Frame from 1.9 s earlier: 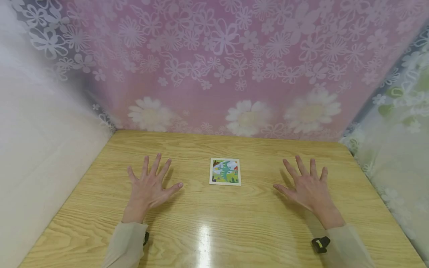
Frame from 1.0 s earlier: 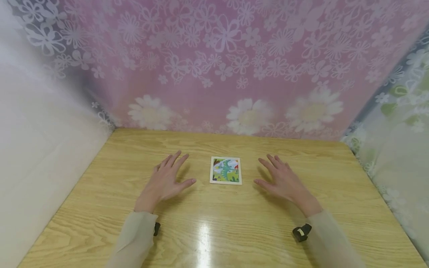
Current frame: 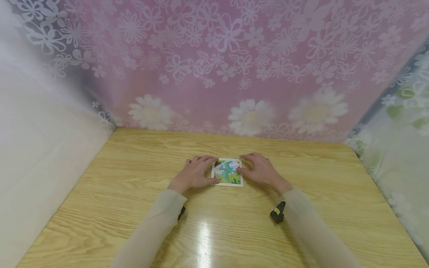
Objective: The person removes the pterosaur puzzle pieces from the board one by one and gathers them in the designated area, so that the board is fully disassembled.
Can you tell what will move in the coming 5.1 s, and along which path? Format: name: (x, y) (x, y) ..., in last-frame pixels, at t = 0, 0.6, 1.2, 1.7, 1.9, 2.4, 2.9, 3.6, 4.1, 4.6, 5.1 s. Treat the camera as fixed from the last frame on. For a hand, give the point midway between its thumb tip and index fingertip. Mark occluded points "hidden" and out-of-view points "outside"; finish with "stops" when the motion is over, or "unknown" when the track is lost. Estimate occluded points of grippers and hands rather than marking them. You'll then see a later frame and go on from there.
white and red sky corner puzzle piece: (235, 164) (235, 164) (235, 164) (235, 164) (235, 164) (234, 163) (235, 162) (242, 160) (253, 161) stops
left hand: (223, 169) (223, 168) (224, 169) (233, 166) (234, 166) (234, 166) (235, 166) (235, 166) (236, 173) stops
right hand: (242, 163) (239, 164) (239, 163) (239, 163) (239, 163) (239, 163) (240, 161) (248, 157) (258, 158) stops

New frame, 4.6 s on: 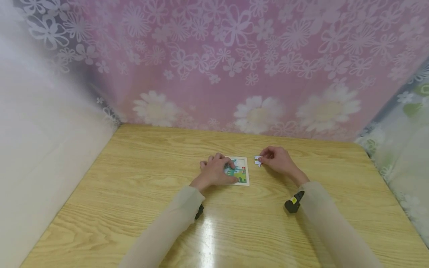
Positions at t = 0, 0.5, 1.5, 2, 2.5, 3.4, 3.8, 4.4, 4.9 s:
teal and red wingtip puzzle piece: (241, 170) (241, 170) (241, 170) (241, 170) (241, 170) (241, 170) (241, 169) (245, 168) (263, 163)
right hand: (264, 157) (263, 157) (247, 170) (247, 170) (247, 170) (248, 168) (247, 167) (253, 163) (270, 161)

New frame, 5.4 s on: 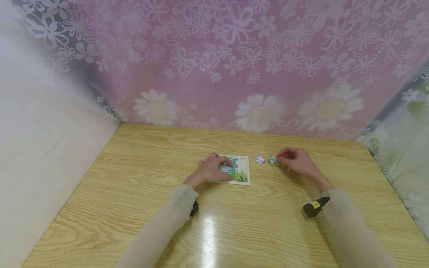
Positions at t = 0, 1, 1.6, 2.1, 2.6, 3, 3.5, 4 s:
green plant corner puzzle piece: (242, 177) (242, 177) (242, 177) (242, 177) (242, 177) (242, 177) (242, 176) (250, 172)
right hand: (280, 158) (276, 158) (259, 168) (250, 174) (247, 176) (247, 175) (248, 172) (255, 168)

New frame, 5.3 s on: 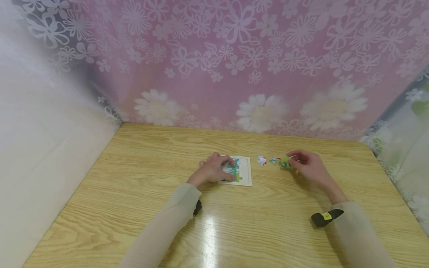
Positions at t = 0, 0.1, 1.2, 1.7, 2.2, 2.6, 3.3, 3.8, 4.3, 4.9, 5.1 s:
left hand: (239, 172) (239, 172) (239, 172) (239, 172) (234, 163) stops
right hand: (291, 158) (293, 158) (295, 157) (295, 157) (281, 157) (264, 158) (246, 161) (245, 162) (243, 161) stops

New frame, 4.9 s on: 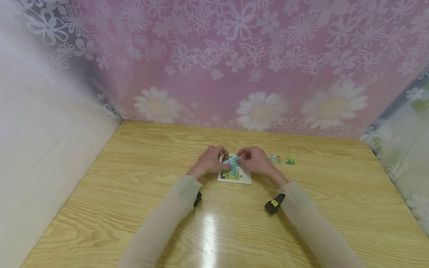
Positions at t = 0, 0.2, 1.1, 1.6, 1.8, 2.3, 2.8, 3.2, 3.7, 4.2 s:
teal and white pterosaur head puzzle piece: (234, 159) (234, 158) (252, 155) (260, 167) stops
right hand: (241, 158) (241, 158) (257, 154) (268, 164) (268, 167) (269, 168) (264, 165) (250, 163) (241, 165) (241, 167)

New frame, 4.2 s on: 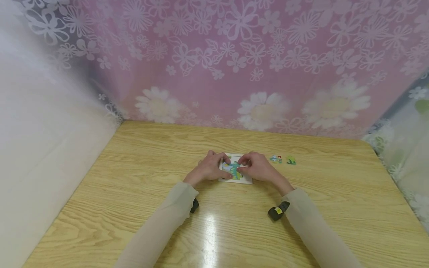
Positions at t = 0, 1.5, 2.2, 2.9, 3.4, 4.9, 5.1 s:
teal pterosaur body puzzle piece: (235, 167) (236, 165) (252, 164) (275, 168) (279, 171) hidden (280, 170)
right hand: (242, 167) (244, 164) (260, 161) (281, 164) (285, 167) (254, 172) (249, 173)

